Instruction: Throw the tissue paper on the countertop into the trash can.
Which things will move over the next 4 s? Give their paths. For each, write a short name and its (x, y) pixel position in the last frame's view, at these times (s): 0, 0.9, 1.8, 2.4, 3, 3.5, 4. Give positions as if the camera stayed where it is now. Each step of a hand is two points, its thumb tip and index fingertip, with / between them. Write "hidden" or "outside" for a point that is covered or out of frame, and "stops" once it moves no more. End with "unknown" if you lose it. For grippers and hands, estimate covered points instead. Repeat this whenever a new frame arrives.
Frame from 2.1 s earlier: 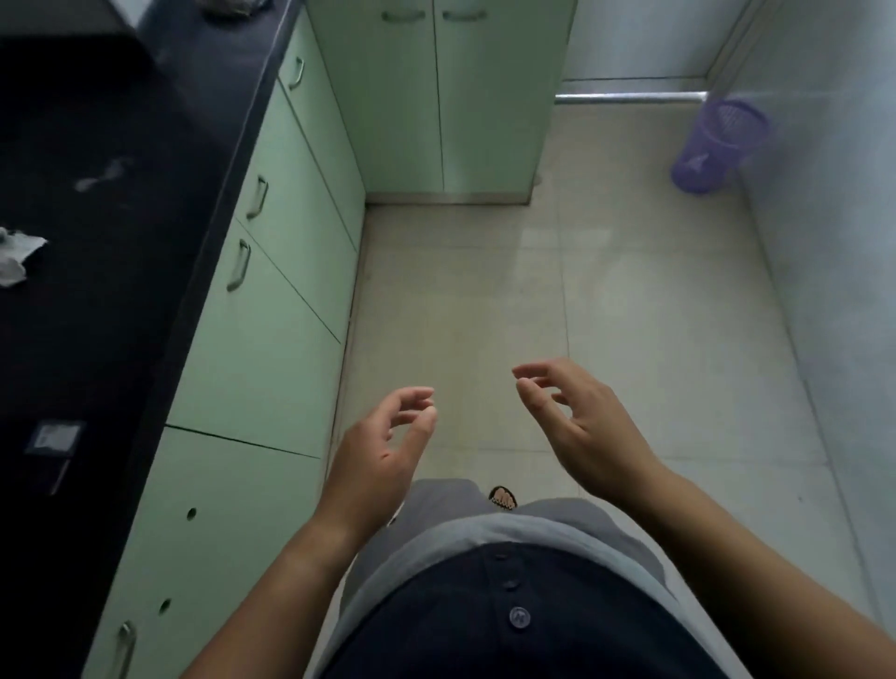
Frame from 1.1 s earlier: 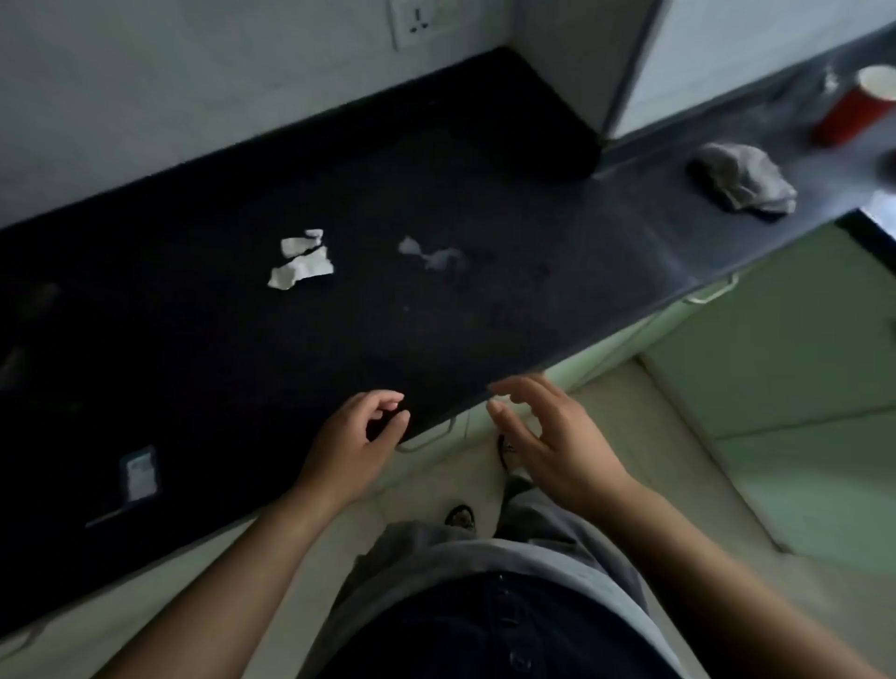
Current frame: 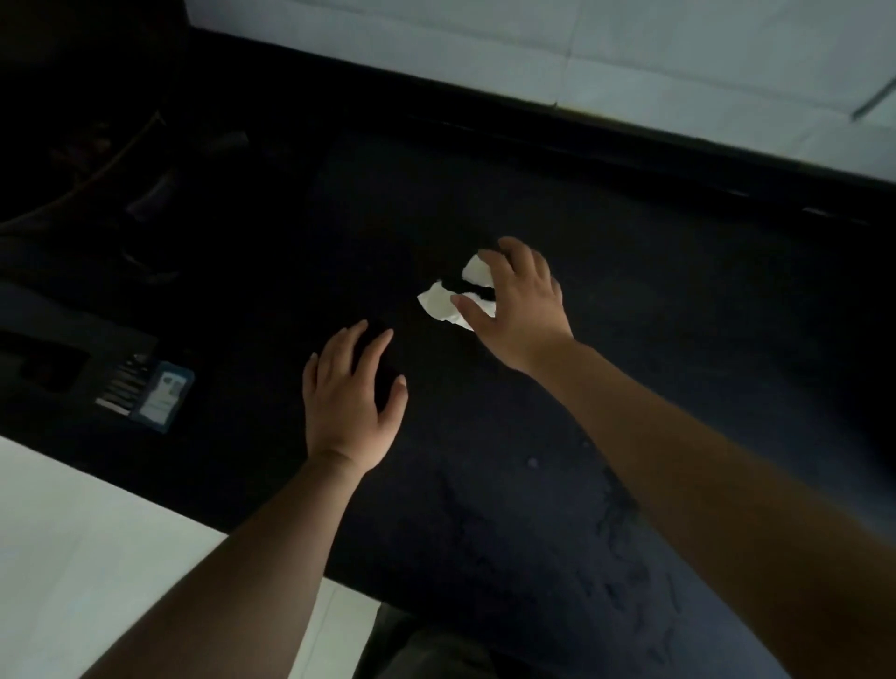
white tissue paper: (462, 297) (468, 334) outside outside hidden hidden hidden
left hand: (398, 377)/(383, 334) (397, 379)/(384, 336) outside unknown
right hand: (457, 295)/(483, 247) (461, 330)/(463, 302) outside unknown

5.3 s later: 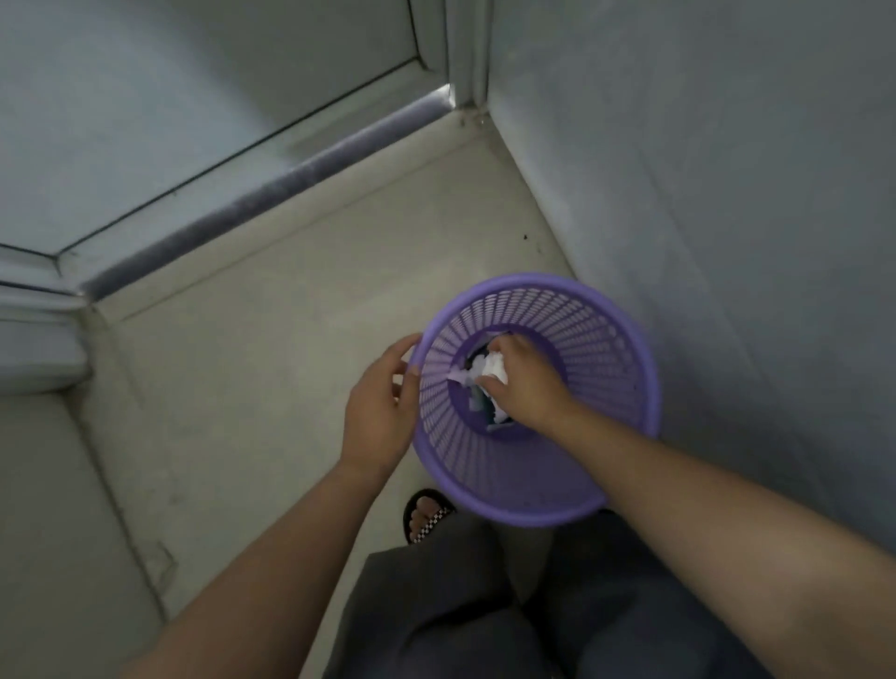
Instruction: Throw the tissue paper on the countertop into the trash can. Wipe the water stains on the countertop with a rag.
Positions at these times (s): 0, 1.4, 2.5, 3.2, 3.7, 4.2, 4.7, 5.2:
white tissue paper: (494, 372) (489, 400) (489, 400) hidden hidden hidden hidden hidden

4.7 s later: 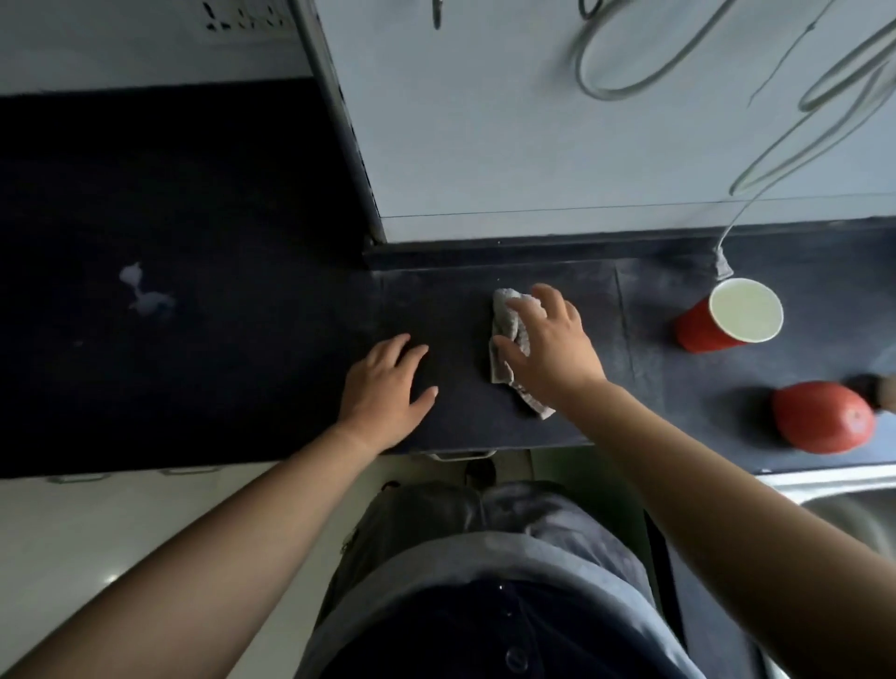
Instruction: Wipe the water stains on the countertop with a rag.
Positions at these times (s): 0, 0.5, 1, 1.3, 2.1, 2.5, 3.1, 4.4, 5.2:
gray cloth rag: (515, 350) (508, 356) (475, 371) (369, 393) (190, 361) (207, 346) (241, 332) (191, 322) (186, 329)
left hand: (435, 385)/(422, 340) (436, 395)/(422, 345) (426, 388)/(411, 345) (300, 410)/(290, 381) (28, 397)/(31, 362) (26, 382)/(41, 341) (44, 309)/(70, 276) stops
right hand: (499, 335)/(511, 295) (504, 364)/(505, 310) (462, 353)/(461, 309) (336, 375)/(326, 337) (128, 358)/(142, 321) (135, 340)/(172, 311) (172, 315)/(205, 305) (127, 306)/(151, 282) (126, 314)/(146, 289)

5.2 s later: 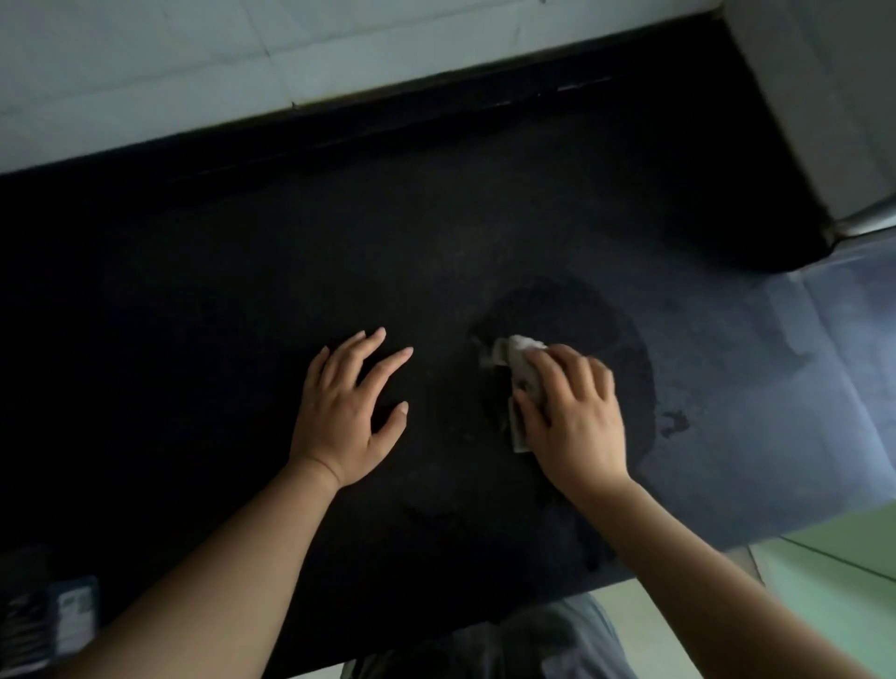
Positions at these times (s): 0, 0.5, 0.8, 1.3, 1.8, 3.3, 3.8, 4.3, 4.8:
gray cloth rag: (524, 385) (475, 339) (542, 376) (478, 397) (474, 340) (460, 455) (471, 462) (466, 375) (445, 453)
left hand: (403, 400)/(405, 349) (402, 403)/(405, 349) (401, 405)/(402, 357) (362, 422)/(364, 377) (361, 422)/(364, 376) (362, 427)/(364, 378) (335, 507)/(345, 448) (329, 499)/(337, 440) (328, 501)/(338, 442)
right hand: (522, 389)/(534, 352) (471, 341)/(483, 301) (537, 369)/(555, 327) (461, 418)/(463, 377) (451, 357)/(463, 318) (452, 468)/(457, 433) (459, 475)/(472, 436) (459, 369)/(480, 335) (436, 463)/(447, 427)

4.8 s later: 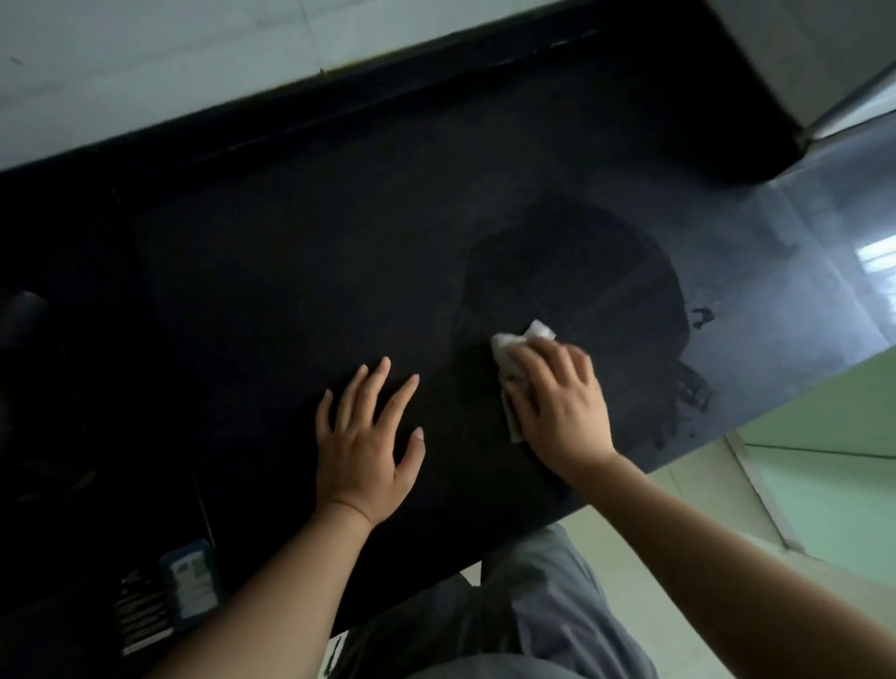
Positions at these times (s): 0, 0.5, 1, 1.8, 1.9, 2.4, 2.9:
gray cloth rag: (518, 368) (508, 392) (605, 494) outside outside outside outside
left hand: (416, 431)/(413, 380) (418, 432)/(414, 380) (467, 460)/(459, 422) outside outside outside (854, 265)/(813, 226)
right hand: (512, 377)/(514, 347) (497, 404)/(504, 372) (604, 479)/(613, 442) outside outside outside outside

